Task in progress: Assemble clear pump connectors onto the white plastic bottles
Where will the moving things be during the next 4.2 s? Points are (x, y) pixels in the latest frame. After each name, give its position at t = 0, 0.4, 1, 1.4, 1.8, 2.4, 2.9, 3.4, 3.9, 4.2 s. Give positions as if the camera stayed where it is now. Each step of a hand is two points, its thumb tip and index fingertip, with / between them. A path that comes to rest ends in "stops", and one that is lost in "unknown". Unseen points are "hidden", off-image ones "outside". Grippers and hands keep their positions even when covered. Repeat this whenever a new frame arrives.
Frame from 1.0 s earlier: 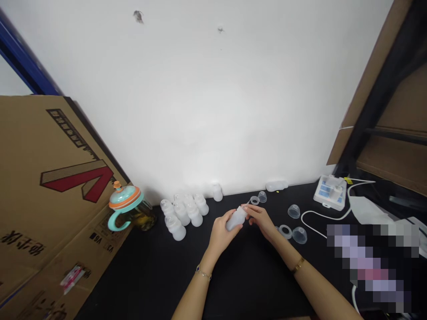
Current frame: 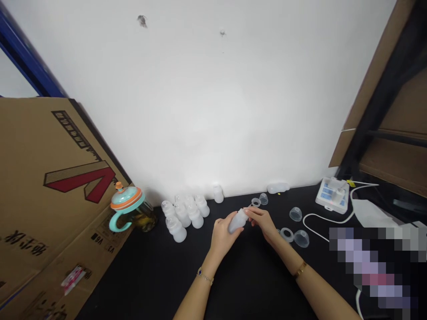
white plastic bottle: (238, 220) (238, 221) (237, 220) (241, 231) (242, 232) (241, 232) (242, 231) (241, 230) (241, 228) (239, 227)
left hand: (240, 228)/(238, 213) (240, 228)/(238, 212) (241, 229)/(237, 213) (246, 230)/(245, 219) (244, 230)/(249, 223) (245, 230)/(247, 221) (246, 231)/(246, 220) (247, 231)/(245, 219) (246, 230)/(242, 217) (245, 230)/(240, 216)

